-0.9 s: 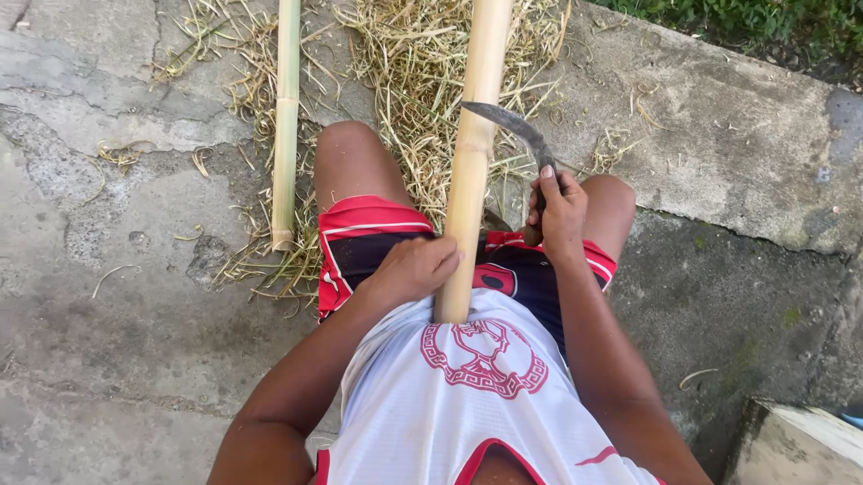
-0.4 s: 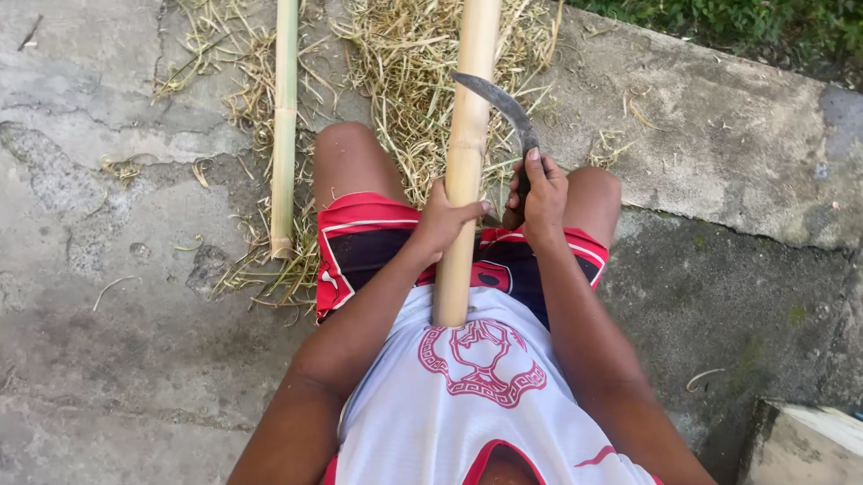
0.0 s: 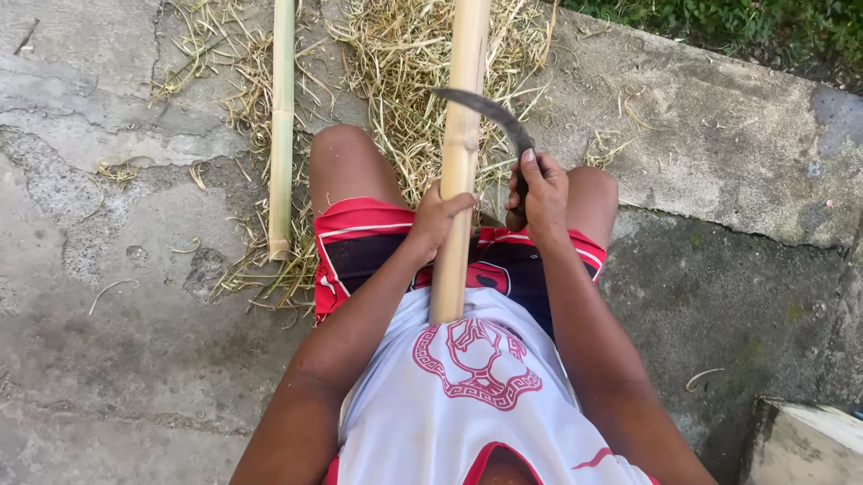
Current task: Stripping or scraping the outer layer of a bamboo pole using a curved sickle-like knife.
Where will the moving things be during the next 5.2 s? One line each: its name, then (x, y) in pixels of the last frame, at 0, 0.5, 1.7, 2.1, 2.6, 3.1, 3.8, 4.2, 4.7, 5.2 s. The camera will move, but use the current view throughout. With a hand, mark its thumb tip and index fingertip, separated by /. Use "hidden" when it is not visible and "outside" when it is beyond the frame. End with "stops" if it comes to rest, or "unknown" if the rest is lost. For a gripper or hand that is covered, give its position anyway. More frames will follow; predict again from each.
curved sickle knife: (518, 132) (480, 135) (479, 157) (483, 136) (489, 177) (510, 142) (502, 140) (478, 165) (482, 195) (479, 289)
left hand: (475, 199)/(468, 191) (440, 109)/(426, 87) (446, 137)/(437, 142) (452, 111)/(440, 116) (435, 169)/(435, 154) (464, 192)/(456, 192) (483, 203)/(439, 147) (432, 149)/(419, 125) (435, 183)/(434, 173) (427, 304)/(424, 303)
right hand: (529, 153)/(516, 169) (489, 141)/(490, 166) (490, 165)/(489, 185) (491, 146)/(487, 167) (501, 190)/(498, 211) (524, 162)/(511, 182) (514, 156)/(504, 175) (489, 174)/(490, 195) (494, 202)/(500, 216) (493, 293)/(499, 304)

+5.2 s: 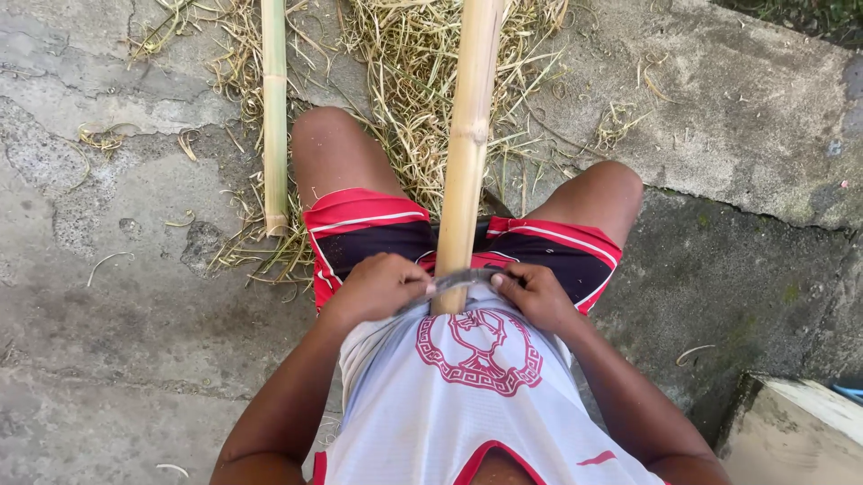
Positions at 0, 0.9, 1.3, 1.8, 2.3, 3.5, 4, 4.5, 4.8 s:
curved sickle knife: (483, 275) (490, 114) (488, 115) (491, 136) (490, 123) (493, 114) (493, 112) (487, 164) (492, 116)
left hand: (428, 290)/(425, 288) (440, 85)/(443, 87) (437, 89)/(440, 89) (441, 111)/(443, 114) (441, 98)/(440, 99) (442, 93)/(437, 97) (443, 89)/(439, 91) (430, 133)/(427, 144) (446, 99)/(441, 100)
right hand: (497, 278)/(503, 289) (499, 126)/(499, 149) (496, 124)/(504, 147) (501, 149)/(513, 169) (500, 134)/(508, 155) (503, 125)/(514, 146) (506, 124)/(506, 144) (500, 167)/(506, 185) (503, 124)/(503, 144)

